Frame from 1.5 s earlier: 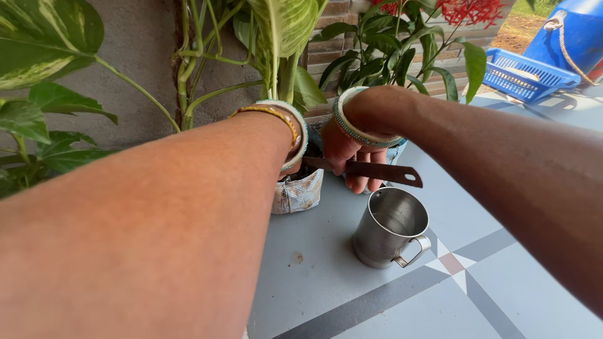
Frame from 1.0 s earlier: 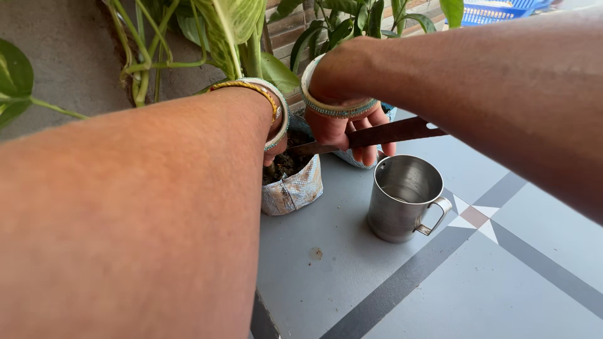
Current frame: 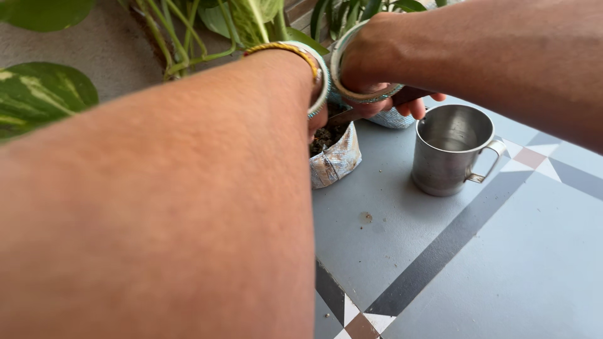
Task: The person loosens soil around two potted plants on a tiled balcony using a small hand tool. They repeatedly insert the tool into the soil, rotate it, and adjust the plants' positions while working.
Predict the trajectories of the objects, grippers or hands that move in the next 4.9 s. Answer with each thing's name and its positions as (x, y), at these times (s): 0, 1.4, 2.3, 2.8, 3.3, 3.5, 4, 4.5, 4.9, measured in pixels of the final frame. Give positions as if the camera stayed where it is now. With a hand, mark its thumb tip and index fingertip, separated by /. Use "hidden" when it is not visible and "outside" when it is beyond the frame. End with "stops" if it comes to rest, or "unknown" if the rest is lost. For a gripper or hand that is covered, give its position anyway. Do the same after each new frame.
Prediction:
flat rusty metal hand tool: (396, 98) (398, 121) (404, 115) (379, 117) (377, 72) (363, 62) (371, 77) (349, 60) (362, 102)
left hand: (199, 202)/(200, 188) (194, 211)/(189, 193) (233, 191)/(223, 172) (264, 179)/(252, 160) (290, 163)/(279, 146) (289, 163)/(278, 145) (306, 152)/(284, 137) (300, 113)/(281, 123) (307, 115)/(285, 125)
right hand: (427, 120)/(442, 125) (389, 121)/(405, 123) (399, 119)/(428, 126) (391, 118)/(397, 117) (347, 106)/(351, 103) (334, 97)/(335, 93) (352, 111)/(349, 104) (345, 97)/(340, 89) (345, 133)/(337, 124)

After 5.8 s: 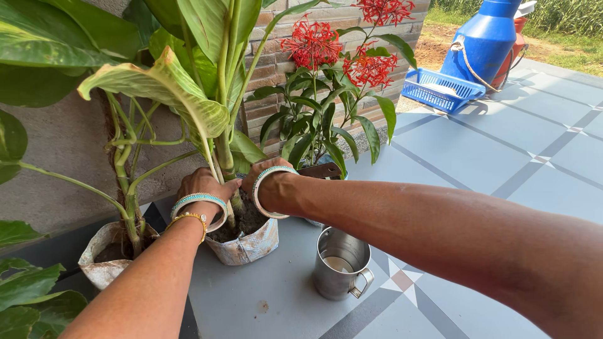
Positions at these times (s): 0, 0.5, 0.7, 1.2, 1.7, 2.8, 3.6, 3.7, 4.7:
flat rusty metal hand tool: (290, 179) (295, 163) (296, 177) (289, 176) (289, 185) (347, 210) (336, 219) (342, 219) (324, 197)
right hand: (276, 205)/(268, 195) (276, 188)/(270, 179) (273, 192)/(266, 186) (277, 208)/(268, 200) (279, 212)/(271, 202) (324, 233)/(297, 221) (309, 216)/(295, 207) (317, 220)/(298, 209) (297, 207)/(280, 193)

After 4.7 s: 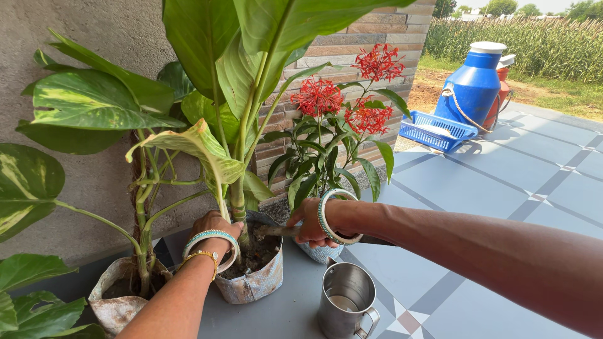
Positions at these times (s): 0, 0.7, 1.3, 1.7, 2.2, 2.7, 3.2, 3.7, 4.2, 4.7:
flat rusty metal hand tool: (330, 234) (337, 237) (341, 227) (344, 231) (331, 211) (276, 248) (287, 243) (264, 251) (316, 225) (303, 209)
left hand: (241, 226)/(222, 223) (244, 226)/(227, 223) (241, 226)/(225, 224) (243, 227)/(227, 226) (247, 231)/(229, 236) (208, 250)/(203, 235) (184, 258)/(208, 247) (188, 260)/(209, 250) (190, 254)/(205, 244) (203, 252)/(203, 239)
right hand: (304, 245)/(287, 230) (327, 241)/(300, 234) (329, 232)/(304, 228) (334, 239)/(309, 232) (319, 228)/(274, 227) (255, 264)/(241, 247) (266, 260)/(222, 248) (248, 275)/(239, 262) (296, 243)/(258, 246) (279, 218)/(266, 212)

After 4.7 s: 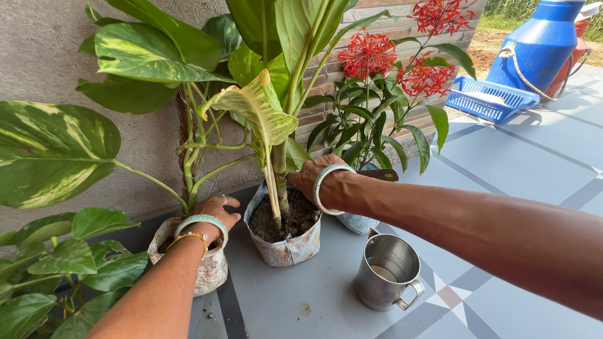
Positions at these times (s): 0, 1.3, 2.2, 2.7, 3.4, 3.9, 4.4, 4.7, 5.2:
flat rusty metal hand tool: (339, 179) (350, 191) (351, 174) (344, 158) (345, 150) (341, 191) (340, 168) (334, 183) (330, 171)
left hand: (237, 217)/(236, 205) (251, 215)/(246, 204) (245, 220)/(243, 210) (247, 221)/(244, 211) (246, 221)/(244, 211) (246, 224)/(246, 214) (257, 236)/(247, 231) (261, 243)/(246, 214) (262, 246)/(240, 202)
right hand: (315, 188)/(300, 181) (331, 212)/(323, 202) (336, 201)/(332, 195) (331, 182)/(329, 179) (330, 178)/(327, 176) (320, 217)/(312, 214) (322, 198)/(318, 194) (322, 211)/(322, 208) (312, 198)/(310, 196)

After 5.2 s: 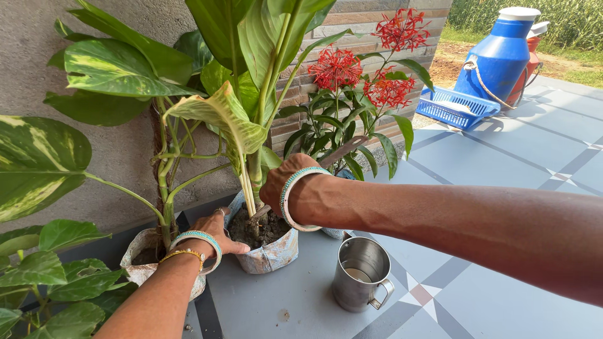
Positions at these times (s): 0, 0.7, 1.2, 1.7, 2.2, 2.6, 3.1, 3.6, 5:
flat rusty metal hand tool: (309, 177) (307, 180) (300, 189) (297, 201) (296, 192) (292, 209) (322, 209) (386, 181) (406, 171)
left hand: (245, 253)/(223, 211) (247, 254)/(220, 211) (246, 255)/(220, 211) (245, 255)/(222, 210) (245, 255)/(220, 209) (246, 256)/(220, 204) (245, 256)/(219, 205) (238, 212)/(234, 211) (333, 194)/(334, 183)
right hand: (292, 204)/(290, 202) (290, 210)/(290, 206) (277, 219)/(277, 216) (301, 227)/(298, 224) (278, 218)/(277, 212) (276, 243)/(272, 232) (298, 226)/(285, 217) (372, 197)/(345, 197) (393, 187)/(390, 183)

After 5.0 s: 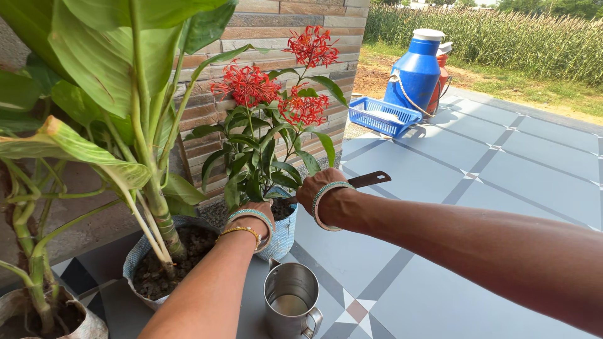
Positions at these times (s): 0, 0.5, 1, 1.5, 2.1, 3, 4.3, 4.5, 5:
flat rusty metal hand tool: (334, 188) (326, 191) (342, 206) (326, 191) (327, 189) (337, 184) (337, 169) (332, 185) (340, 208)
left hand: (265, 216)/(268, 204) (246, 219)/(274, 189) (236, 207)/(262, 186) (232, 213)/(246, 205) (234, 212)/(245, 200) (239, 224)/(244, 205) (235, 227)/(240, 208) stops
right hand: (323, 206)/(320, 201) (317, 206)/(311, 201) (322, 223)/(318, 220) (317, 209)/(313, 204) (301, 206)/(289, 208) (325, 199)/(297, 204) (324, 181)/(303, 187) (320, 192)/(317, 196) (335, 209)/(317, 205)

